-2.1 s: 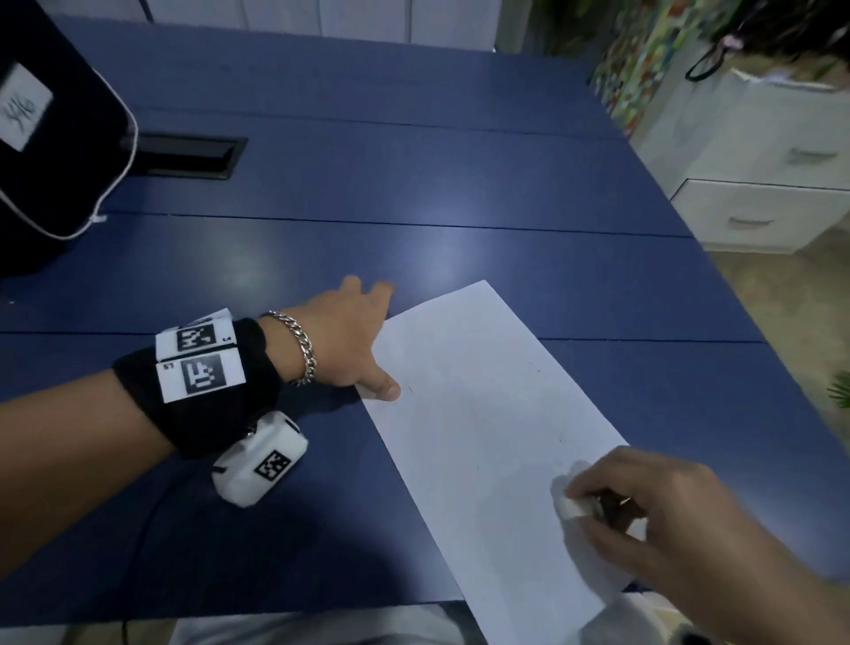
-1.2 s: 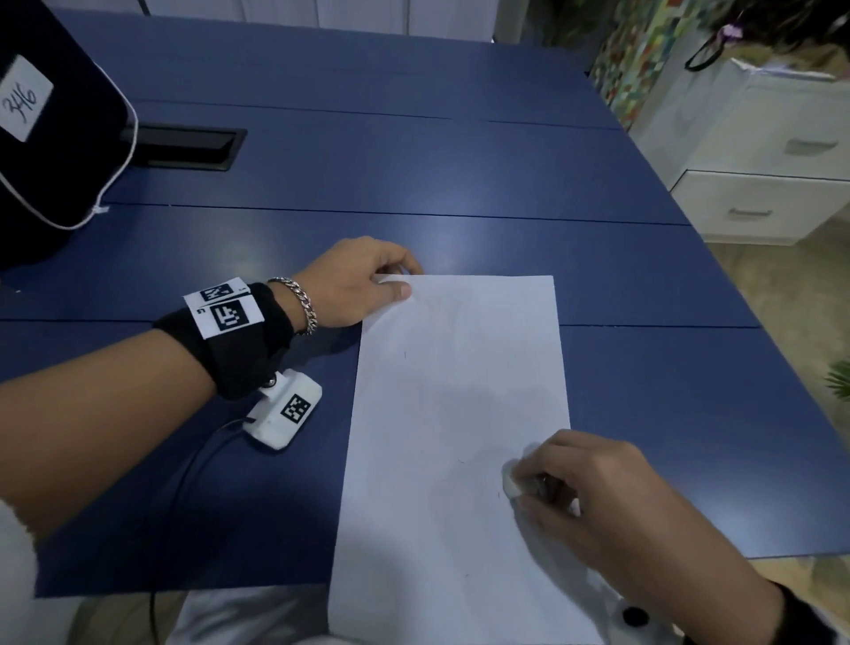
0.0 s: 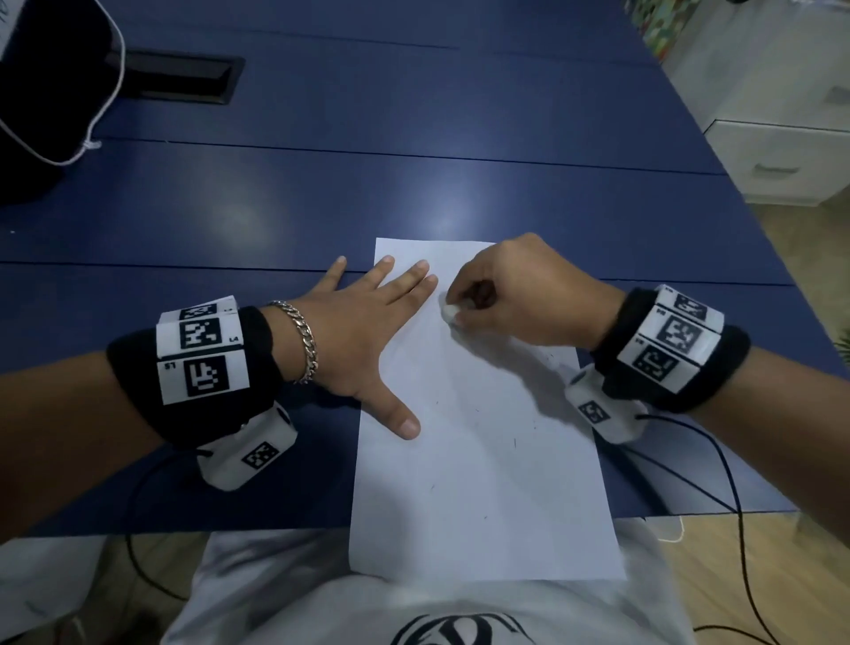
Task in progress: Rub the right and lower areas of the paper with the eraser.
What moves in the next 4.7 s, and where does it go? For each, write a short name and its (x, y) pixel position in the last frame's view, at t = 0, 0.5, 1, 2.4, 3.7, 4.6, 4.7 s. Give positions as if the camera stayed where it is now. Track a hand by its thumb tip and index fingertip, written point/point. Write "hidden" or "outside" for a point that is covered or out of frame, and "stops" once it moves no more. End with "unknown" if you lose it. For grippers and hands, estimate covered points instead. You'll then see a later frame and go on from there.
white sheet of paper: (475, 396) (475, 396) (475, 396) (477, 388) (462, 386) (439, 406) (440, 404)
small white eraser: (453, 313) (440, 381) (463, 357) (489, 323) (614, 392) (535, 366) (502, 350)
left hand: (418, 434)/(429, 277) (415, 438)/(438, 282) (416, 438)/(447, 286) (440, 438)/(467, 284) (431, 397)/(416, 240) (461, 432)/(476, 282) (461, 440)/(479, 284)
right hand: (461, 312)/(455, 309) (452, 387)/(450, 384) (475, 360)/(475, 360) (500, 323)/(501, 328) (617, 411)/(613, 384) (543, 376)/(535, 362) (513, 353)/(502, 345)

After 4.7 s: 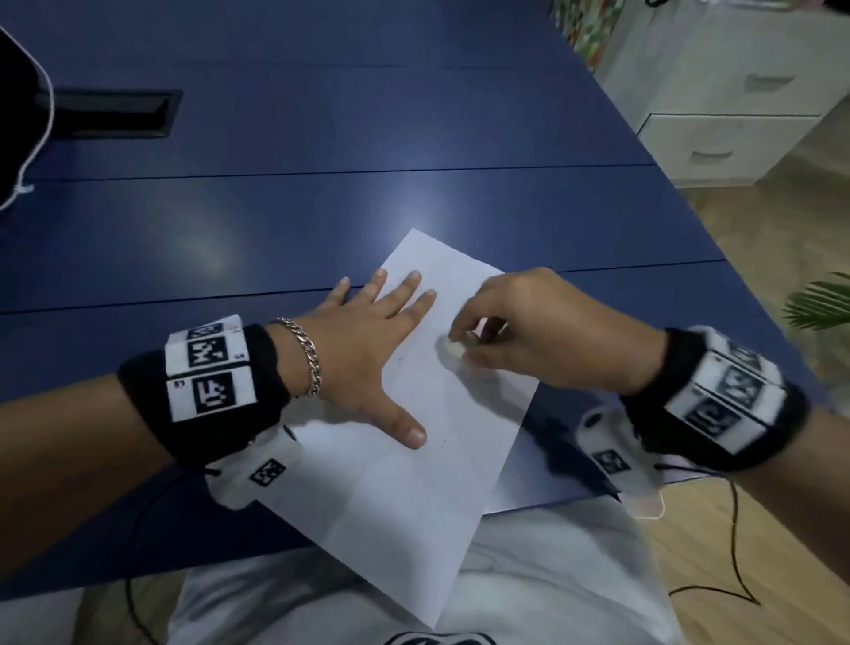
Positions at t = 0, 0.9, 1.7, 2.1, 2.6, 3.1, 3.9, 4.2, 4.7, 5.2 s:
white sheet of paper: (402, 412) (402, 412) (426, 402) (467, 395) (463, 392) (444, 395) (386, 403) (387, 405) (387, 405) (403, 389)
small white eraser: (456, 350) (453, 340) (511, 413) (499, 329) (427, 322) (481, 294) (451, 344) (450, 345) (454, 295) (521, 357)
left hand: (425, 443)/(431, 289) (424, 448)/(437, 294) (393, 400)/(405, 243) (405, 389)/(406, 256) (425, 409)/(414, 266) (403, 394)/(410, 248) (431, 399)/(446, 268) (431, 401)/(451, 272) (434, 400)/(444, 265) (427, 312)/(433, 231)
right hand: (466, 351)/(456, 345) (463, 343)/(469, 347) (518, 411)/(527, 419) (508, 334)/(497, 333) (452, 318)/(460, 325) (487, 293)/(477, 297) (456, 346)/(453, 344) (462, 348)/(465, 351) (467, 296)/(456, 298) (524, 357)/(518, 355)

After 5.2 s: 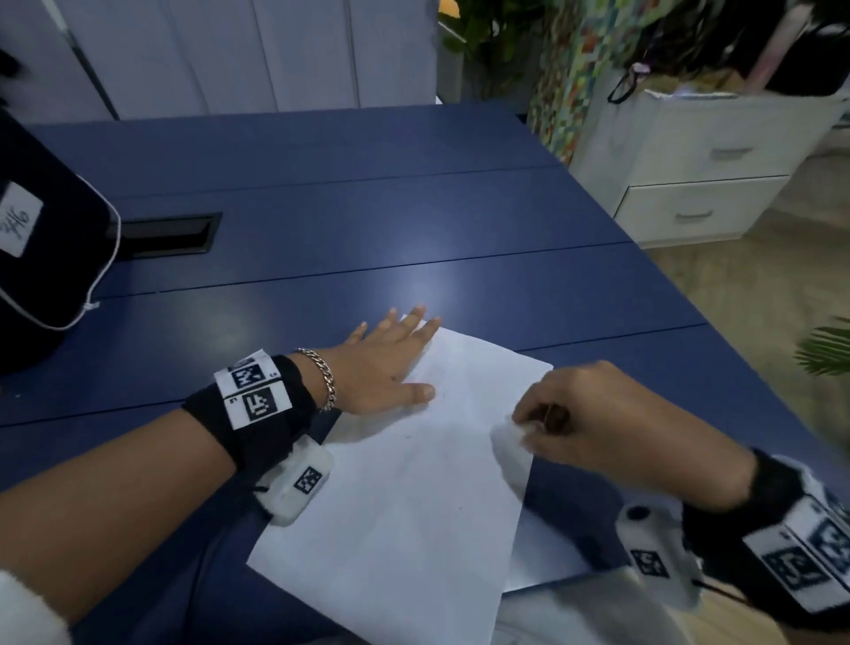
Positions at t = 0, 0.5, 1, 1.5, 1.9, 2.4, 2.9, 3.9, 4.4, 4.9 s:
white sheet of paper: (418, 468) (443, 452) (514, 448) (503, 446) (502, 445) (498, 439) (513, 386) (512, 384) (512, 384) (519, 412)
small white eraser: (523, 432) (537, 477) (563, 391) (462, 386) (458, 421) (504, 438) (558, 373) (474, 379) (456, 451) (561, 399)
left hand: (437, 393)/(437, 320) (398, 390)/(410, 342) (429, 496)/(438, 393) (444, 471)/(441, 349) (444, 469)/(440, 346) (451, 461)/(433, 337) (437, 487)/(451, 385) (431, 474)/(469, 354) (430, 472)/(468, 354) (412, 458)/(449, 336)
right hand: (526, 433)/(521, 431) (552, 476)/(568, 490) (579, 393)/(578, 400) (480, 388)/(480, 396) (482, 424)/(488, 428) (510, 439)/(506, 440) (564, 380)/(560, 378) (490, 383)/(490, 389) (477, 455)/(485, 456) (566, 407)/(560, 405)

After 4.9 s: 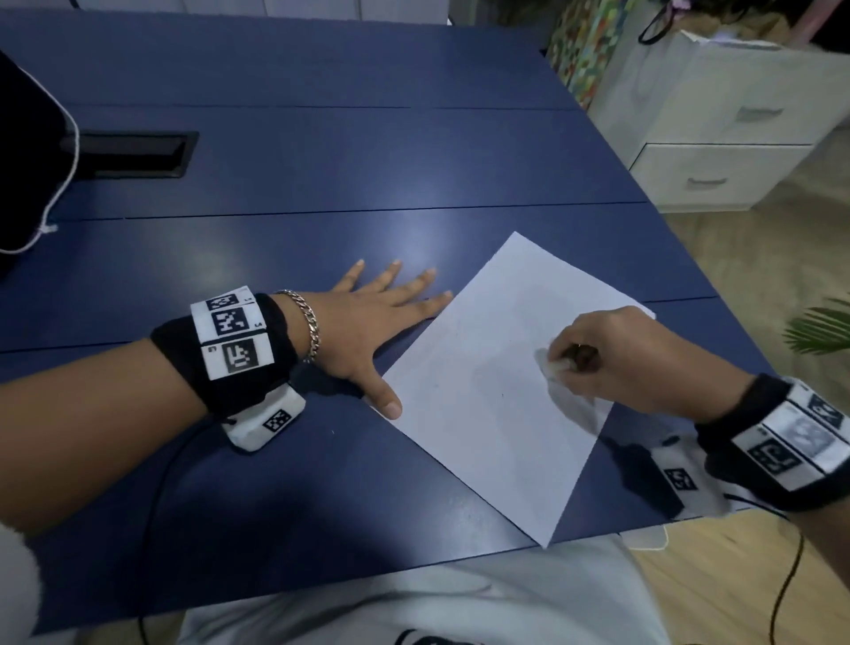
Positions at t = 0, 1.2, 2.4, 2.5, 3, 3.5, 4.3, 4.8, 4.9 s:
white sheet of paper: (515, 376) (522, 390) (532, 414) (530, 415) (537, 412) (540, 410) (537, 407) (508, 376) (503, 382)
small white eraser: (559, 366) (413, 368) (583, 401) (586, 427) (541, 395) (423, 409) (438, 403) (609, 408) (599, 431)
left hand: (399, 417)/(446, 291) (434, 462)/(397, 325) (401, 404)/(380, 291) (405, 444)/(396, 331) (414, 459)/(417, 329) (418, 486)/(418, 332) (421, 486)/(421, 328) (367, 361)/(344, 314) (378, 367)/(331, 332)
right hand: (564, 375)/(558, 372) (435, 365)/(444, 373) (587, 416)/(575, 406) (590, 443)/(583, 437) (546, 405)/(537, 400) (442, 401)/(457, 413) (460, 406)/(472, 410) (616, 421)/(613, 419) (601, 446)/(606, 447)

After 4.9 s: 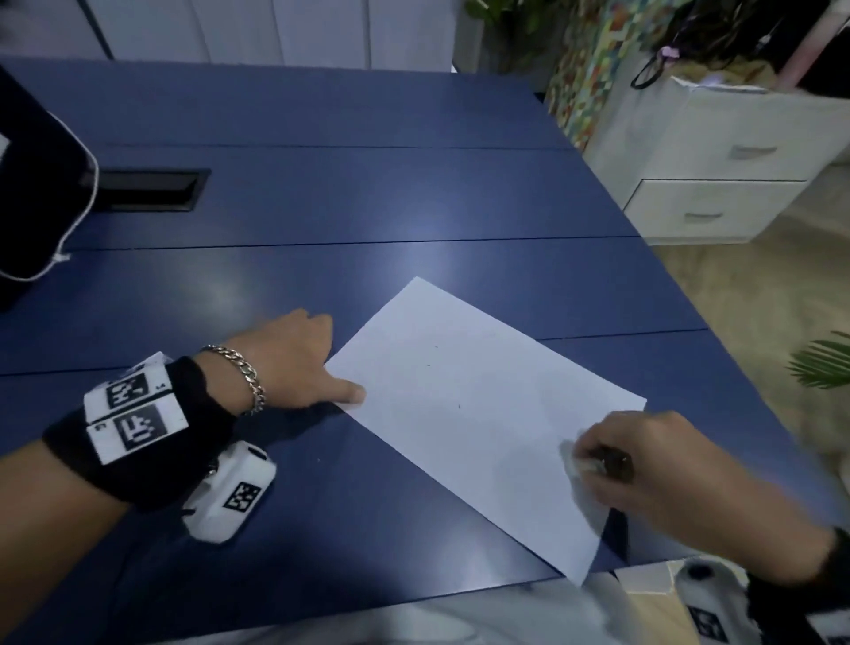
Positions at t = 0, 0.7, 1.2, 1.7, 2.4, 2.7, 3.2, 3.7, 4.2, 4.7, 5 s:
white sheet of paper: (489, 412) (441, 421) (421, 436) (418, 438) (417, 432) (417, 432) (417, 432) (412, 439) (417, 438) (417, 438) (416, 426)
small white eraser: (586, 464) (500, 519) (495, 513) (494, 491) (327, 390) (323, 410) (357, 366) (442, 336) (404, 386) (445, 344) (455, 349)
left hand: (366, 396)/(323, 360) (342, 342)/(334, 309) (334, 313)/(356, 289) (335, 359)/(338, 299) (343, 478)/(342, 329) (342, 479)/(340, 329) (343, 480)/(339, 329) (388, 439)/(390, 313) (389, 444)/(398, 315) (393, 445)/(411, 323) (395, 434)/(414, 317)
right hand: (588, 479)/(592, 481) (494, 527)/(500, 525) (503, 543)/(500, 531) (498, 520)/(494, 512) (356, 385)/(365, 395) (354, 404)/(369, 412) (372, 364)/(375, 370) (445, 340)/(445, 334) (425, 382)/(436, 390) (460, 343)/(451, 347) (463, 351)/(457, 352)

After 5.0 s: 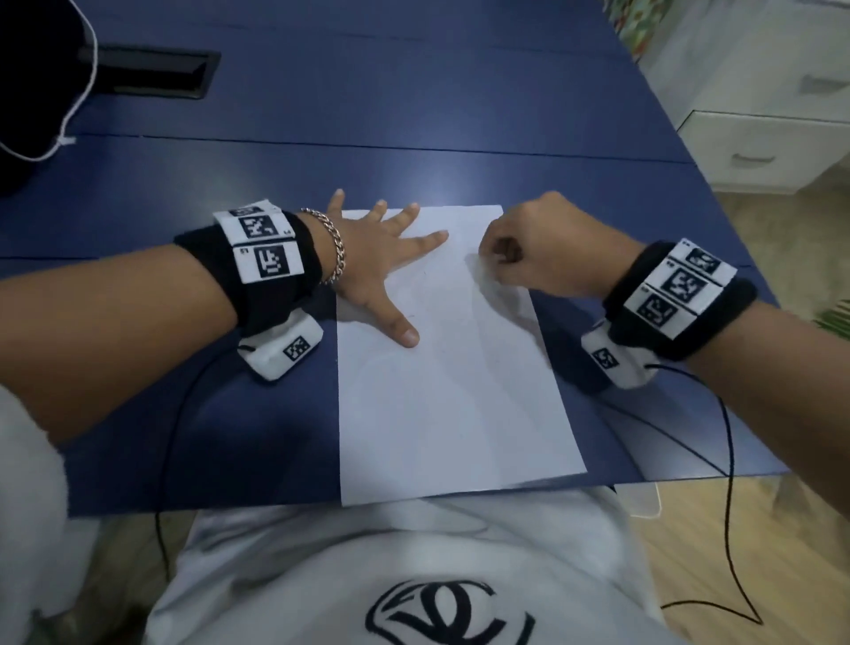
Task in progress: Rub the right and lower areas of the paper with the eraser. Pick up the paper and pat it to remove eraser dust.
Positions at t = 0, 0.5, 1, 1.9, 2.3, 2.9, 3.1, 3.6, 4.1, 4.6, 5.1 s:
white sheet of paper: (441, 339) (437, 314) (441, 318) (441, 318) (441, 318) (441, 318) (441, 318) (441, 318) (429, 337) (400, 392) (490, 612)
small white eraser: (487, 263) (492, 308) (464, 401) (509, 388) (599, 378) (608, 377) (619, 376) stops
left hand: (419, 345)/(443, 230) (411, 432)/(478, 305) (422, 450)/(489, 356) (416, 453)/(496, 336) (453, 410)/(495, 281) (425, 221)/(417, 192) (425, 230)/(412, 186) (427, 231)/(408, 192) (385, 217)/(398, 215) (297, 303)/(308, 278) (304, 525)/(336, 470)
right hand: (495, 266)/(488, 268) (496, 308)/(496, 311) (467, 409)/(478, 415) (517, 392)/(532, 400) (608, 382)/(602, 382) (595, 417)/(583, 375) (508, 498)/(481, 430) (491, 529)/(463, 469) (494, 515)/(482, 480) (555, 513)/(547, 490) (641, 612)/(599, 565)

